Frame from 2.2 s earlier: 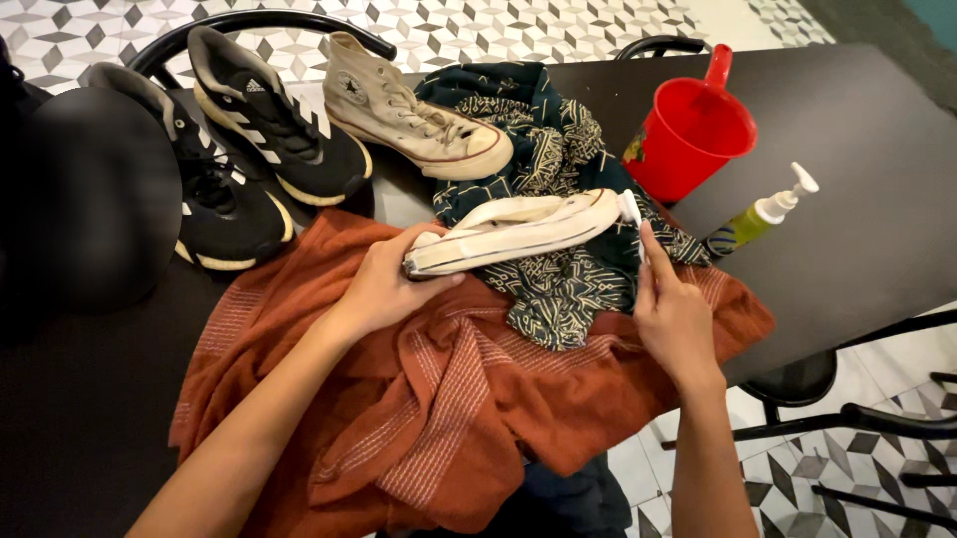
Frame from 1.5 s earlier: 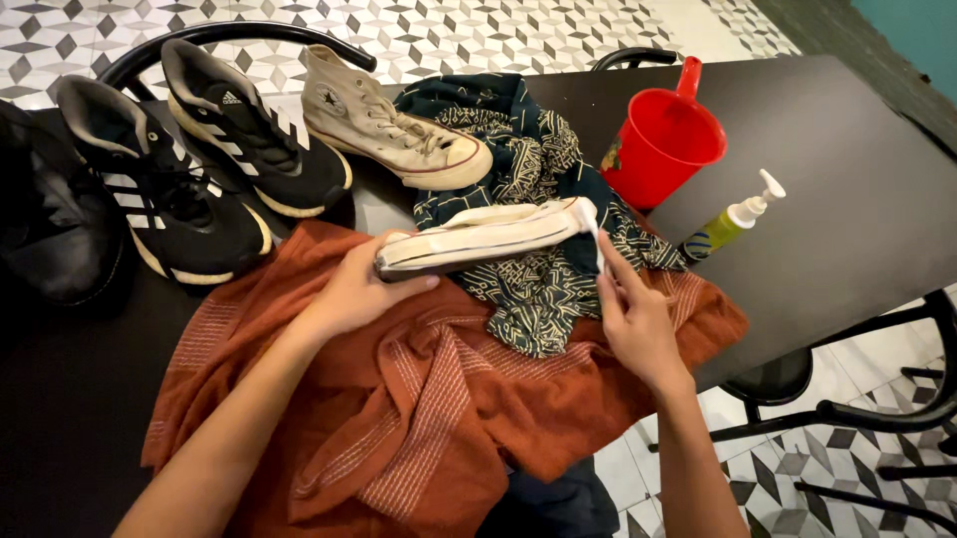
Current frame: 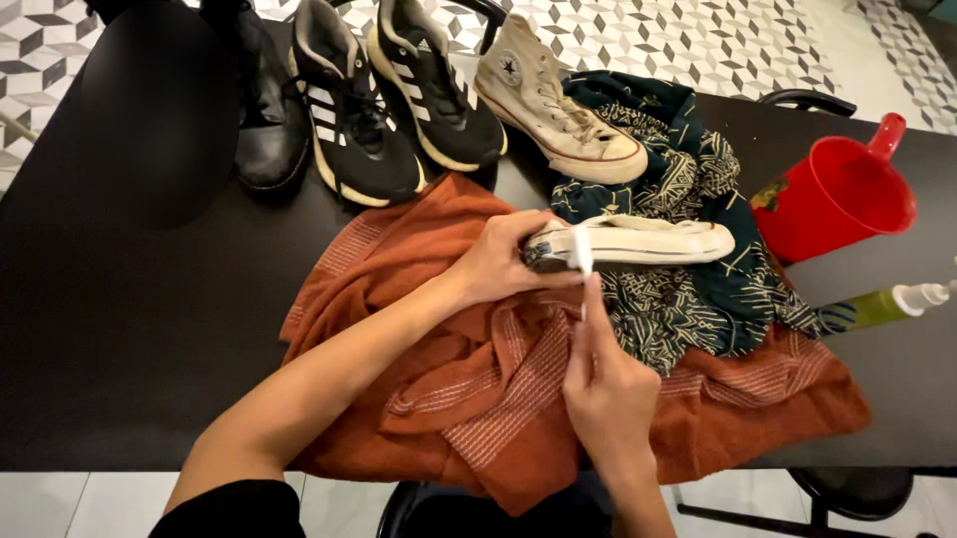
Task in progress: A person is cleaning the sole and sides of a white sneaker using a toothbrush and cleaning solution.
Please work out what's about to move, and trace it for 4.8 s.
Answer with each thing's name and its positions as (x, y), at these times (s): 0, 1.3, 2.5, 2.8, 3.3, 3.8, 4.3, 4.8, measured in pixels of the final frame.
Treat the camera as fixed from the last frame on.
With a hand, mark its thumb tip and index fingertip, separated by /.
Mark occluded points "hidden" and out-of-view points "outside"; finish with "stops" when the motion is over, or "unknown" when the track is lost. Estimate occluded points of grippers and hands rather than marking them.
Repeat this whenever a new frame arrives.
white and pink toothbrush: (585, 276) (592, 285) (687, 292) (716, 289) (639, 290) (828, 267) (669, 283) (603, 297)
left hand: (579, 279)/(571, 243) (577, 285)/(586, 233) (578, 281)/(572, 258) (577, 283)/(576, 254) (576, 282)/(573, 258) (577, 282)/(570, 256) (570, 285)/(594, 225) (556, 288)/(595, 233)
right hand: (582, 330)/(595, 284) (596, 332)/(596, 286) (686, 338)/(698, 289) (699, 335)/(719, 295) (642, 330)/(652, 296) (805, 298)/(828, 271) (660, 336)/(675, 288) (605, 346)/(612, 303)

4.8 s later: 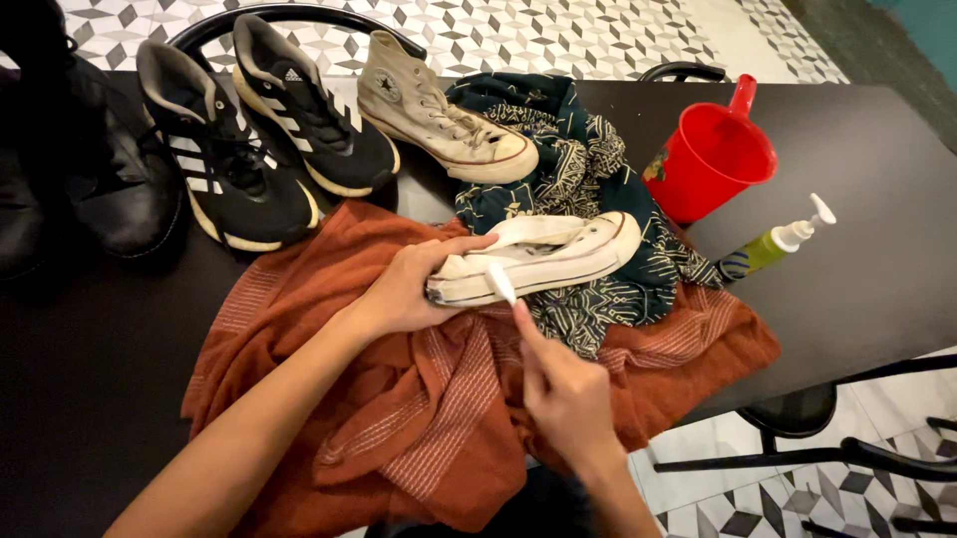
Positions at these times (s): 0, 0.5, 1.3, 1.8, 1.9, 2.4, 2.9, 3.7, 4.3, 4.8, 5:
white canvas high-top sneaker: (538, 259) (522, 241) (454, 238) (458, 265) (460, 263) (456, 259) (461, 235) (460, 257) stops
white and pink toothbrush: (513, 302) (618, 274) (543, 289) (453, 330) (413, 360) (408, 348) (443, 305) (498, 235) (522, 208) (473, 262) (476, 272)
left hand: (469, 301)/(494, 240) (478, 273)/(474, 226) (453, 197)/(465, 197) (480, 205)/(498, 224) (481, 203)/(497, 222) (477, 200)/(495, 226) (466, 199)/(475, 199) (474, 187)/(495, 196) (477, 189)/(496, 206) (478, 192)/(492, 196) (476, 193)/(489, 199)
right hand: (526, 348)/(520, 306) (618, 319)/(628, 279) (552, 318)/(545, 283) (478, 365)/(459, 327) (449, 389)/(420, 352) (453, 367)/(419, 347) (485, 312)/(460, 295) (530, 265)/(503, 236) (541, 243)/(527, 204) (505, 287)/(480, 262) (515, 287)/(486, 269)

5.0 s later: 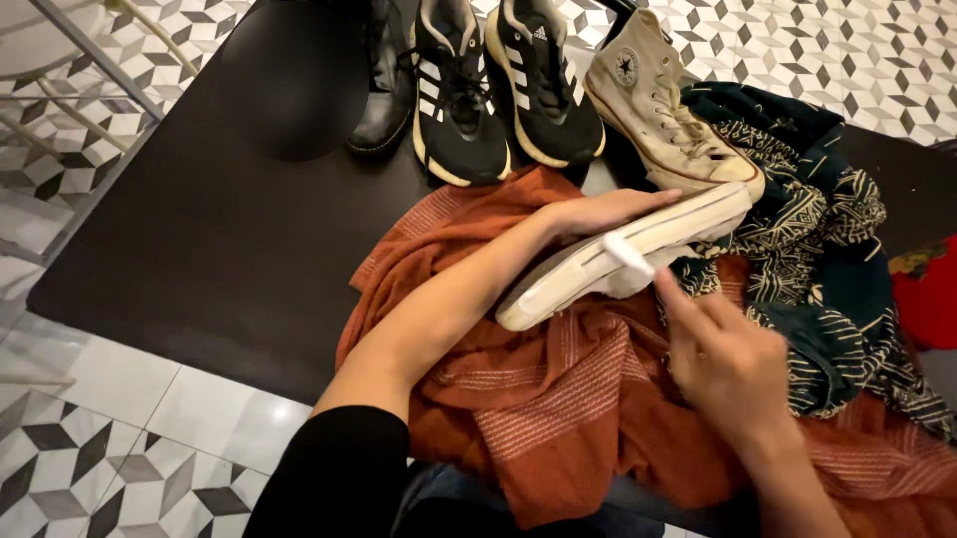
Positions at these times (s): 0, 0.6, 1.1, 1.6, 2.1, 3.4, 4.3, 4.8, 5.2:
white and pink toothbrush: (646, 272) (568, 330) (616, 298) (688, 240) (632, 279) (747, 218) (737, 234) (720, 237) (703, 258)
left hand: (678, 194)/(683, 207) (670, 179)/(673, 206) (668, 180)/(677, 190) (671, 180)/(667, 216) (678, 179)/(658, 209) (673, 186)/(686, 196) (683, 183)/(673, 213) stops
right hand: (680, 305)/(661, 273) (611, 346)/(574, 328) (645, 317)/(621, 302) (708, 280)/(702, 245) (660, 317)/(640, 289) (751, 270)/(757, 224) (763, 258)/(775, 219) (763, 261)/(773, 222) (739, 264)/(740, 231)

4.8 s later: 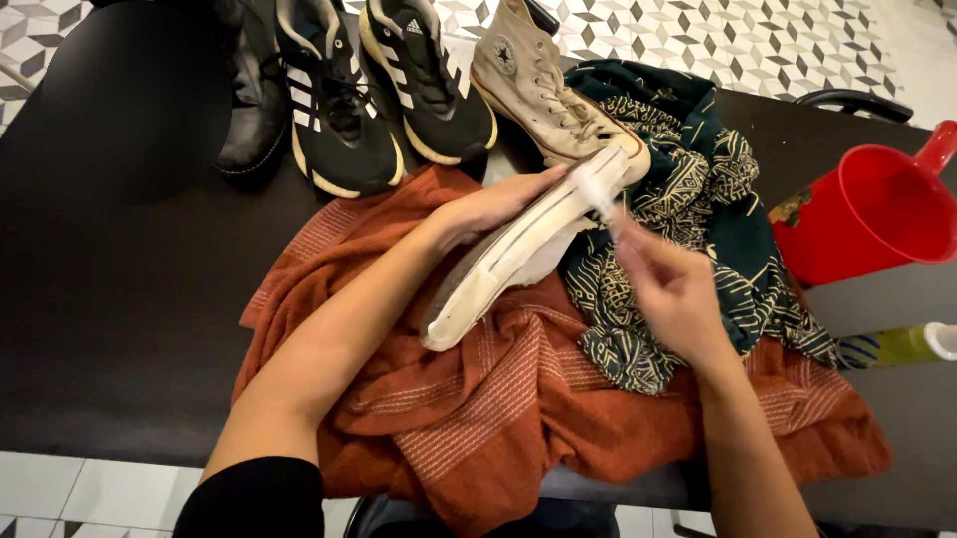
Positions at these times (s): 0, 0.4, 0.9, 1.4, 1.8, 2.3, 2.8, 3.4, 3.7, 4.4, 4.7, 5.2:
white canvas high-top sneaker: (526, 244) (529, 242) (528, 247) (528, 247) (529, 247) (528, 247) (528, 246) (528, 246) (527, 247) (528, 245) (535, 239) (616, 257)
white and pink toothbrush: (610, 212) (595, 236) (638, 207) (630, 214) (630, 209) (615, 236) (608, 236) (618, 225) (636, 219) (743, 203) (745, 200) (928, 218)
left hand: (571, 161)/(571, 189) (577, 161)/(576, 190) (574, 164)/(577, 189) (571, 161)/(572, 186) (570, 163)/(572, 190) (575, 165)/(577, 192) (572, 163)/(575, 187) (573, 165)/(575, 188) (570, 166)/(572, 187) (563, 168)/(581, 177) (570, 168)/(582, 185) (649, 140)/(651, 169)
right hand: (652, 229)/(653, 191) (629, 237)/(624, 204) (647, 225)/(645, 218) (633, 232)/(635, 221) (638, 232)/(640, 222) (625, 255)/(615, 241) (606, 256)/(610, 240) (628, 249)/(622, 242) (630, 239)/(648, 230) (699, 229)/(715, 222) (721, 227)/(751, 207) (945, 225)/(948, 243)

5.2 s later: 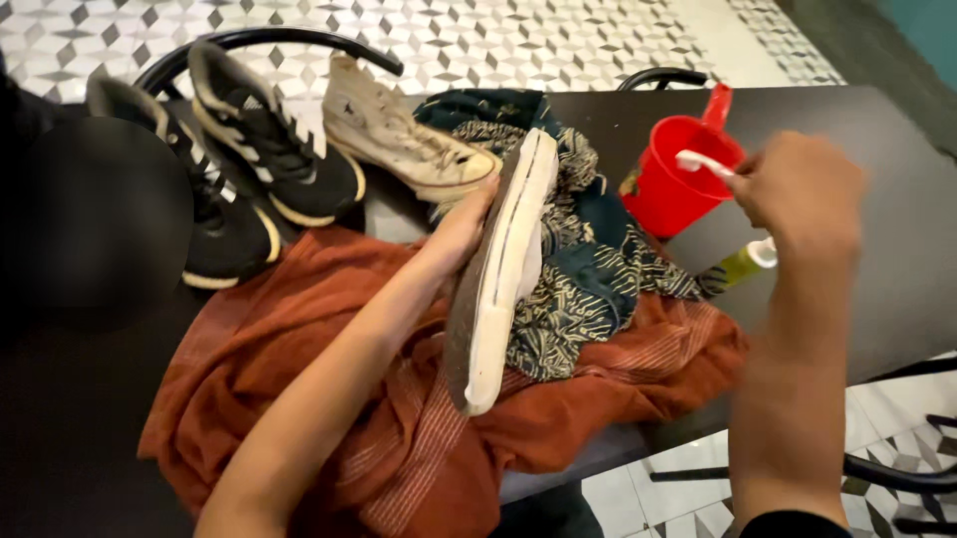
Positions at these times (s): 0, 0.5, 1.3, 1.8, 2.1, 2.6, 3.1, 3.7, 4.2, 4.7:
white canvas high-top sneaker: (504, 269) (506, 279) (468, 268) (475, 289) (474, 288) (481, 292) (481, 299) (478, 294) (468, 272) (474, 267)
white and pink toothbrush: (721, 172) (721, 184) (720, 205) (508, 322) (531, 279) (574, 251) (542, 293) (503, 327) (487, 277) (416, 346)
left hand: (495, 162)/(509, 184) (537, 195)/(547, 218) (495, 182)/(526, 186) (497, 217)/(515, 224) (493, 213)/(515, 238) (506, 218)/(512, 242) (504, 222)/(521, 237) (499, 221)/(517, 233) (482, 207)/(505, 213) (483, 208)/(494, 219)
right hand: (732, 175)/(740, 187) (709, 180)/(715, 167) (724, 238)/(731, 234) (530, 365)/(517, 320) (549, 327)/(541, 283) (589, 299)/(581, 256) (564, 346)/(549, 304) (531, 376)/(519, 336) (521, 327)/(501, 287) (466, 377)/(425, 348)

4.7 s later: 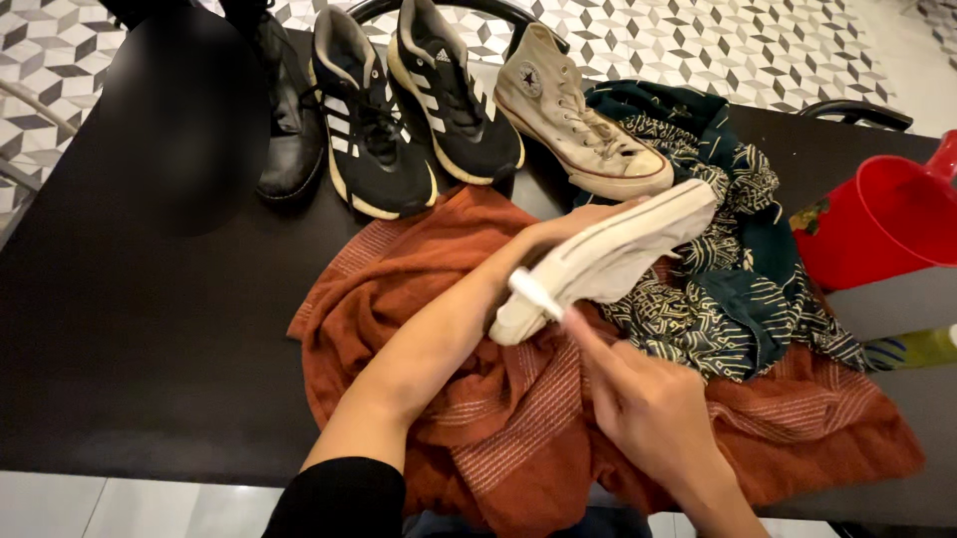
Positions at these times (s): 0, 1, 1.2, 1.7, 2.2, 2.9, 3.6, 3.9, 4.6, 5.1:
white canvas high-top sneaker: (606, 257) (605, 276) (604, 271) (632, 261) (687, 268) (665, 197) (612, 252) (625, 296) (586, 272) (645, 300)
white and pink toothbrush: (556, 311) (686, 251) (600, 310) (748, 383) (806, 405) (910, 251) (762, 330) (738, 331) (778, 349) (782, 309)
left hand: (641, 199)/(637, 215) (659, 209)/(651, 236) (652, 206)/(655, 232) (657, 194)/(681, 222) (625, 177)/(683, 176) (728, 282)/(710, 252) (623, 247)/(666, 235) (617, 270)/(660, 254) (520, 318)/(558, 286) (590, 342)/(636, 270)
right hand: (595, 357)/(570, 315) (698, 307)/(698, 256) (632, 357)/(618, 314) (726, 409)/(743, 369) (701, 387)/(756, 379) (824, 276)/(857, 252) (745, 391)/(775, 343) (728, 385)/(746, 343) (712, 345)/(721, 355) (764, 313)/(725, 309)

